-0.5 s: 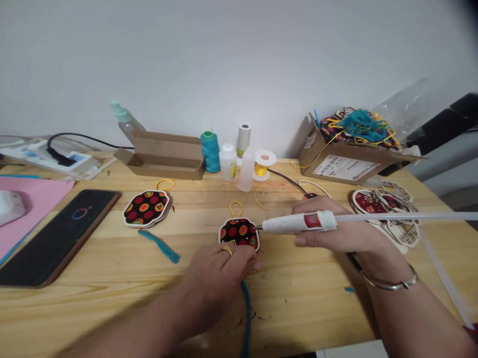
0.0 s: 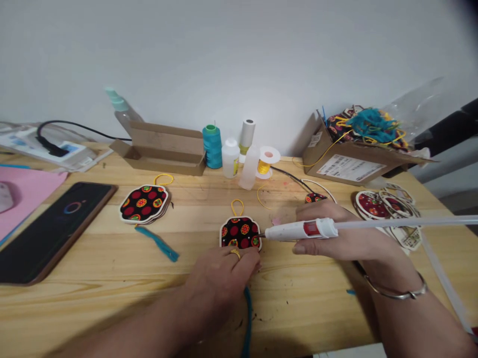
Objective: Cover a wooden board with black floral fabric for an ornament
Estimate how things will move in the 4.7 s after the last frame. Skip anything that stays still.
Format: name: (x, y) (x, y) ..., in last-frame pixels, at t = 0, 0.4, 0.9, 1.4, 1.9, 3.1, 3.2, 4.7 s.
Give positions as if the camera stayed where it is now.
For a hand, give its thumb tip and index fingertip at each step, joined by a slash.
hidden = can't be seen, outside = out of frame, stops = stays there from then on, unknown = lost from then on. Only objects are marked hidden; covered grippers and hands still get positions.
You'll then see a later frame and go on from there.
white hot glue gun: (302, 230) (300, 231) (299, 236) (295, 239) (293, 237) (289, 233) (290, 232) (303, 228)
right hand: (293, 249)/(308, 245) (291, 250)/(308, 246) (290, 251)/(304, 248) (285, 256)/(301, 248) (283, 254)/(302, 248) (280, 249)/(297, 247) (281, 249)/(298, 246) (295, 248)/(305, 243)

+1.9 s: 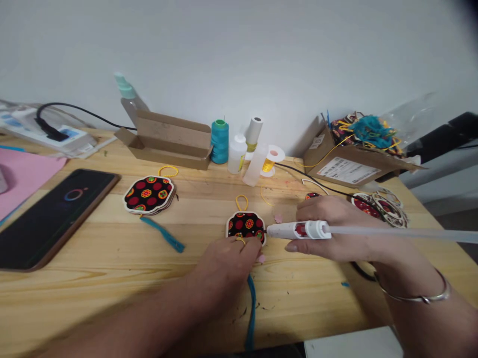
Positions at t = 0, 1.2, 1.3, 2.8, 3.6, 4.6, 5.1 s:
white hot glue gun: (300, 230) (295, 226) (296, 226) (307, 223) (344, 190) (340, 197) (338, 198)
left hand: (257, 254)/(256, 254) (258, 252)/(258, 249) (259, 253)/(258, 249) (255, 253)/(256, 253) (260, 223)/(263, 230) (255, 224)/(258, 229) (258, 239)/(262, 248)
right hand: (291, 246)/(307, 241) (287, 241)/(302, 239) (288, 241)/(303, 239) (300, 241)/(308, 237) (360, 190)/(330, 206) (349, 198)/(328, 208) (351, 200)/(324, 210)

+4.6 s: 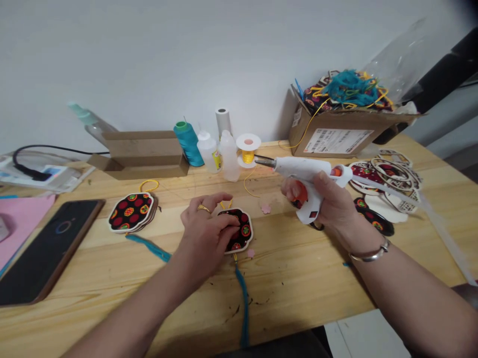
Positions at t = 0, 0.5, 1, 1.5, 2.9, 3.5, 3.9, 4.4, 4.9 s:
white hot glue gun: (308, 175) (305, 178) (303, 179) (297, 178) (296, 179) (294, 179) (292, 180) stops
left hand: (235, 221)/(241, 226) (241, 235)/(246, 244) (241, 235)/(246, 244) (243, 221)/(249, 227) (237, 224)/(246, 230) (233, 229)/(234, 208) (230, 251)/(223, 202) (234, 255)/(225, 205) (232, 251)/(224, 207)
right hand: (313, 175)/(301, 190) (315, 177)/(297, 193) (311, 179)/(294, 190) (306, 179)/(287, 186) (304, 181)/(288, 189) (301, 182)/(284, 189) (299, 182)/(282, 188) (297, 183)/(282, 189) (294, 183)/(282, 192)

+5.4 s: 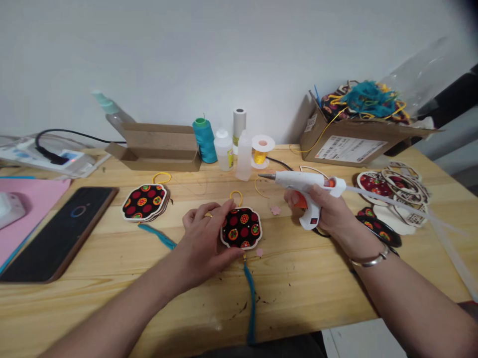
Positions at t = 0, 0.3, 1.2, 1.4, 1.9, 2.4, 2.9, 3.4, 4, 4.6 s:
white hot glue gun: (307, 184) (300, 193) (287, 195) (286, 195) (296, 192) (288, 190) (299, 180) (304, 174) stops
left hand: (241, 245)/(236, 204) (241, 245)/(236, 205) (241, 247)/(234, 219) (240, 247)/(233, 221) (241, 250)/(234, 219) (239, 253)/(232, 218) (238, 252)/(233, 219) (239, 253)/(230, 219) (239, 252)/(230, 211) (239, 253)/(230, 212)
right hand: (311, 188)/(292, 192) (301, 207)/(281, 206) (272, 212)/(263, 207) (272, 211)/(263, 207) (280, 209)/(270, 203) (280, 209)/(290, 209) (303, 191)/(296, 181) (351, 198)/(336, 177) (288, 231)/(279, 216) (285, 206)/(278, 199)

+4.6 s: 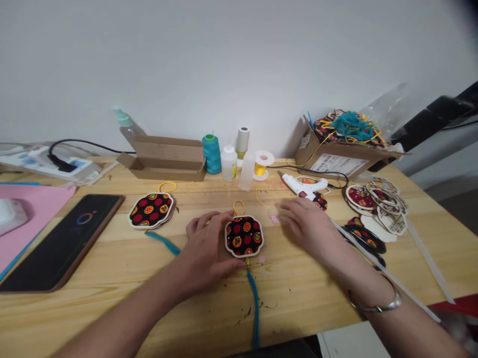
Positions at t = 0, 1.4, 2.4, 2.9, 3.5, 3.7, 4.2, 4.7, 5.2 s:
left hand: (245, 259)/(236, 220) (237, 239)/(233, 211) (241, 252)/(235, 213) stops
right hand: (285, 216)/(279, 209) (306, 273)/(314, 289) (256, 251)/(244, 211) (255, 251)/(244, 214) (257, 250)/(244, 213) (254, 250)/(244, 215) (255, 249)/(243, 218) (255, 251)/(242, 217) (255, 254)/(241, 217)

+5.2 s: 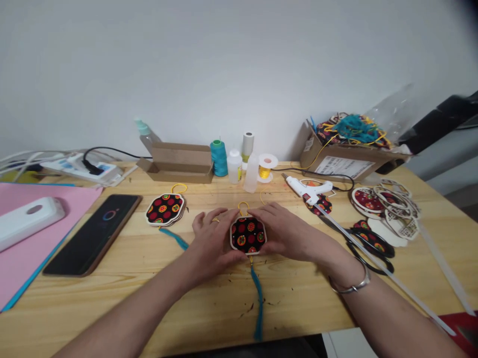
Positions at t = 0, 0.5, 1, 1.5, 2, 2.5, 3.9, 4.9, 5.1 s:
black floral fabric ornament with teal tassel: (248, 235) (247, 237) (246, 235) (247, 234) (248, 234) (248, 232) (254, 240) (251, 246) (249, 243)
left hand: (246, 252)/(240, 213) (244, 258)/(239, 211) (243, 258)/(239, 212) (241, 258)/(239, 210) (243, 251)/(239, 211) (244, 249)/(240, 210) (235, 227)/(237, 211) (241, 230)/(247, 228) (240, 229)/(245, 226)
right hand: (258, 251)/(245, 216) (263, 252)/(250, 207) (257, 257)/(246, 210) (259, 256)/(248, 208) (260, 252)/(248, 210) (257, 243)/(253, 207) (258, 217)/(256, 227) (254, 222)/(256, 233) (257, 218)/(252, 232)

